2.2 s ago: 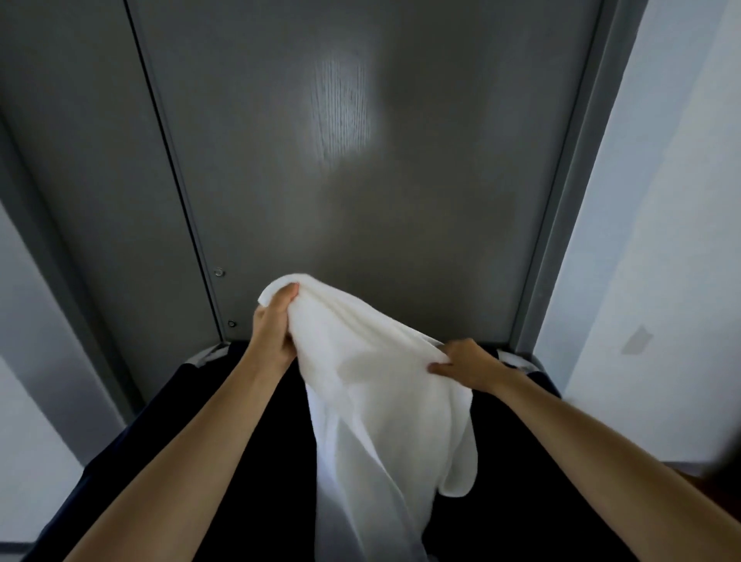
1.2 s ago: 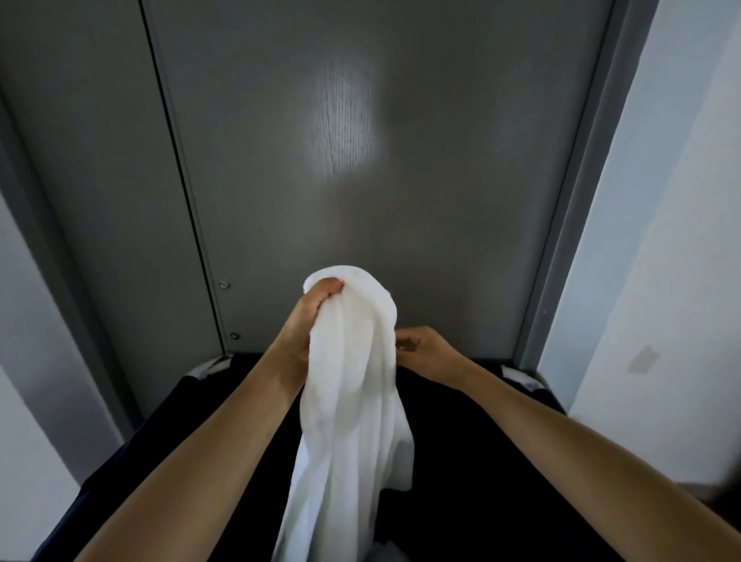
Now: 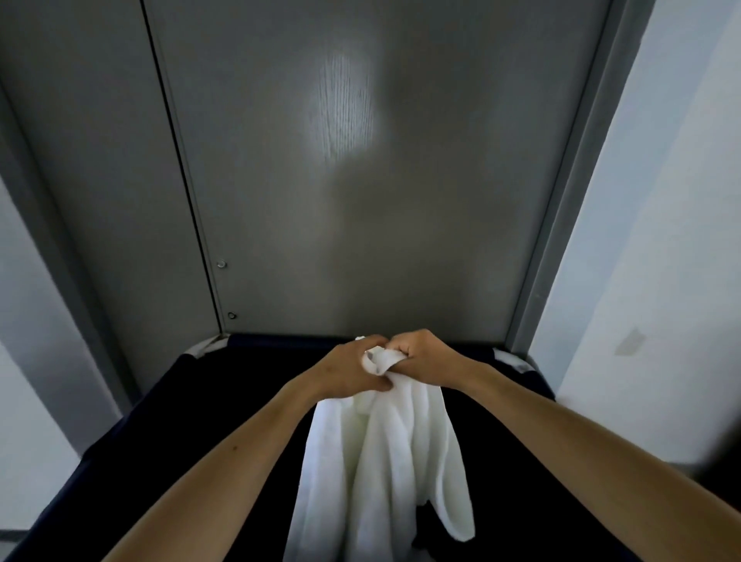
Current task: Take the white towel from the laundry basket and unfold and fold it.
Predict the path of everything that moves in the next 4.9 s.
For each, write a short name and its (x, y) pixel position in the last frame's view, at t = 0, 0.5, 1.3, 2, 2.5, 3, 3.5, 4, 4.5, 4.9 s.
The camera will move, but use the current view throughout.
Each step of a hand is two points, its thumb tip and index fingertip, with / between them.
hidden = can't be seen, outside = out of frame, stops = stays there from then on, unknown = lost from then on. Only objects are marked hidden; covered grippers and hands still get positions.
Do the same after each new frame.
white towel: (376, 463) (361, 426) (361, 490) (393, 537) (392, 543) (399, 546) outside (405, 552) outside outside
left hand: (392, 384)/(397, 351) (348, 299)/(346, 298) (290, 386)/(295, 396) (381, 449)/(387, 442) (369, 470)/(377, 475) (383, 481)/(390, 472) (409, 499)/(419, 501) (390, 474)/(401, 491) (402, 495)/(398, 475) (409, 494)/(401, 475)
right hand: (378, 366)/(387, 371) (409, 382)/(415, 384) (426, 401)/(439, 408) (387, 446)/(390, 464) (387, 464)/(391, 489) (387, 470)/(385, 493) (400, 487)/(397, 511) (404, 482)/(402, 506) (404, 485)/(396, 500) (405, 475)/(398, 484)

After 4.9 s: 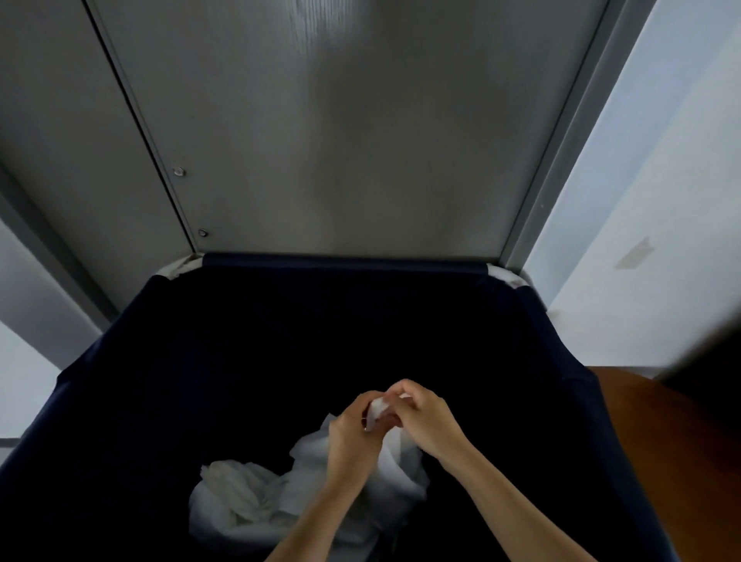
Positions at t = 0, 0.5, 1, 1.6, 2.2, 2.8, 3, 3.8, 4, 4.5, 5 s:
white towel: (396, 469) (384, 454) (368, 367) (365, 359) (405, 351) (500, 257) outside outside outside outside outside
left hand: (396, 409)/(388, 391) (382, 381)/(386, 371) (312, 207)/(319, 202) (277, 235)/(279, 229) (261, 229)/(264, 220) outside outside outside outside outside outside
right hand: (392, 392)/(384, 400) (384, 410)/(381, 372) (428, 323)/(435, 320) (478, 248)/(478, 239) (502, 223)/(515, 229) outside outside unknown

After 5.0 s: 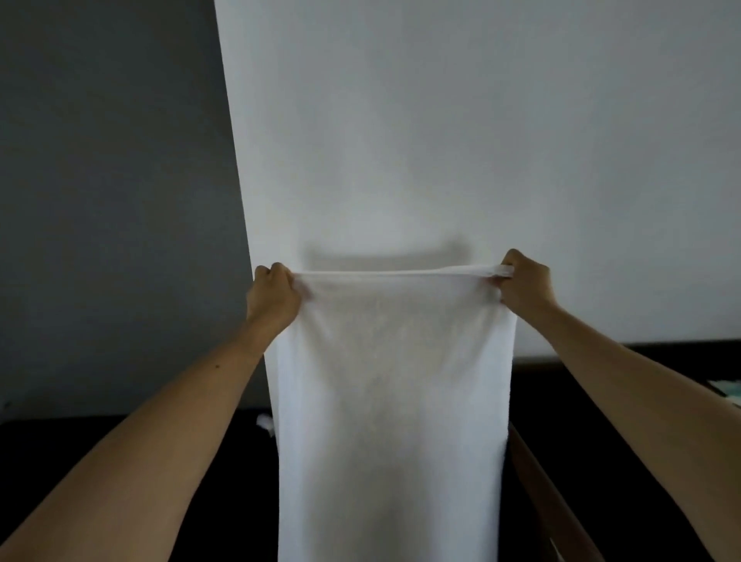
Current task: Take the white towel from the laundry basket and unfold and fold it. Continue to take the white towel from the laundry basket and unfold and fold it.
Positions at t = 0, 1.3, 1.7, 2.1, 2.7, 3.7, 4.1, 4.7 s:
white towel: (394, 423) outside outside outside outside outside outside hidden
left hand: (287, 287)/(286, 283) outside outside outside outside outside outside outside
right hand: (501, 281)/(503, 279) outside outside outside outside outside outside outside

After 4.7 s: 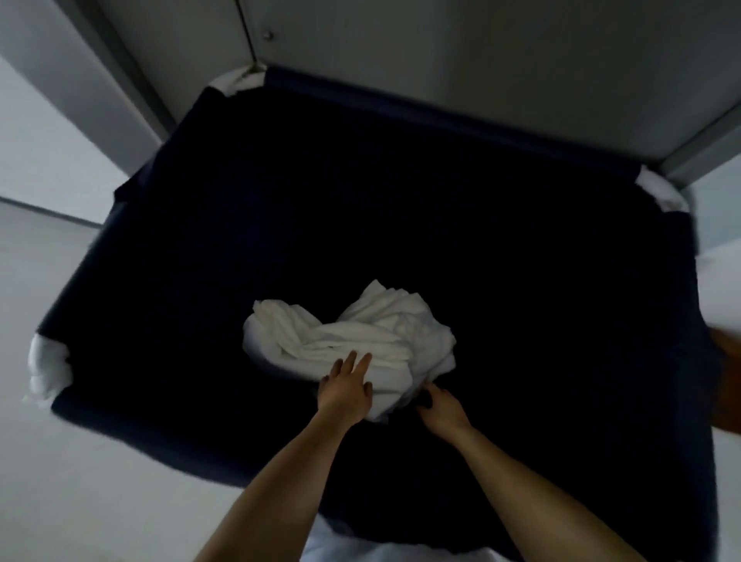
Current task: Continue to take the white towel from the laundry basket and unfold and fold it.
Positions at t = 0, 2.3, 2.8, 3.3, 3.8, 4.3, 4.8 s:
white towel: (408, 324) (407, 331) (399, 323) (393, 250) (506, 179) (492, 298) (474, 259)
left hand: (369, 380)/(370, 348) (378, 315)/(374, 306) (377, 314)/(374, 305) (396, 205)/(402, 179) (588, 70)/(585, 15) (590, 112)/(595, 115) outside/(541, 19)
right hand: (422, 402)/(419, 386) (417, 309)/(428, 303) (410, 296)/(409, 298) (420, 181)/(420, 191) outside/(591, 8) (576, 161)/(577, 140) (592, 208)/(588, 201)

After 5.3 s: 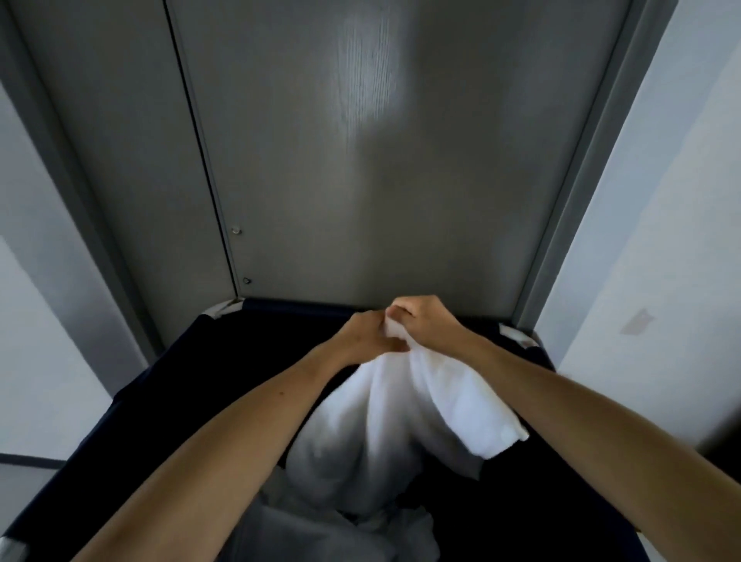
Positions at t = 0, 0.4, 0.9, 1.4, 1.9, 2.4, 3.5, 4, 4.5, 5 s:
white towel: (394, 417) (372, 418) (371, 430) (374, 414) (360, 409) (381, 395) (370, 382) (363, 386) (381, 399) (390, 357)
left hand: (409, 344)/(396, 328) (361, 283)/(362, 295) (405, 314)/(404, 312) (358, 259)/(374, 260) (381, 272)/(381, 281) (399, 259)/(387, 275) (397, 212)/(372, 238) (381, 209)/(368, 236) (394, 324)/(387, 299) (353, 228)/(363, 231)
right hand: (389, 311)/(392, 324) (406, 353)/(411, 351) (388, 296)/(390, 299) (406, 356)/(408, 350) (374, 319)/(381, 305) (399, 280)/(396, 284) (390, 301)/(382, 274) (381, 342)/(388, 352) (389, 297)/(382, 304) (430, 321)/(433, 328)

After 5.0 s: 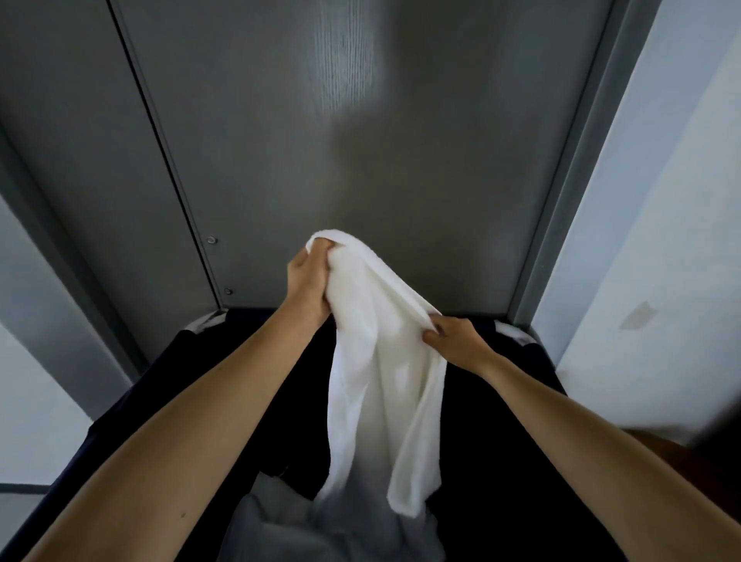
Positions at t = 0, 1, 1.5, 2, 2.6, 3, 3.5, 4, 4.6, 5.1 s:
white towel: (382, 377) (367, 431) (371, 449) (377, 393) (392, 453) (380, 463) (364, 453) (368, 450) (377, 475) (376, 477)
left hand: (333, 240)/(344, 242) (398, 335)/(395, 307) (402, 337)/(398, 337) (340, 256)/(345, 267) (380, 355)/(365, 337) (391, 367)/(395, 359) (367, 365)/(369, 366) (364, 359)/(351, 357) (381, 376)/(382, 380) (373, 368)/(375, 362)
right hand: (424, 332)/(428, 338) (397, 313)/(391, 318) (400, 329)/(380, 330) (443, 348)/(439, 347) (409, 361)/(427, 369) (397, 369)/(416, 377) (419, 388)/(421, 380) (402, 360)/(421, 371) (369, 380)/(384, 387) (380, 363)/(377, 378)

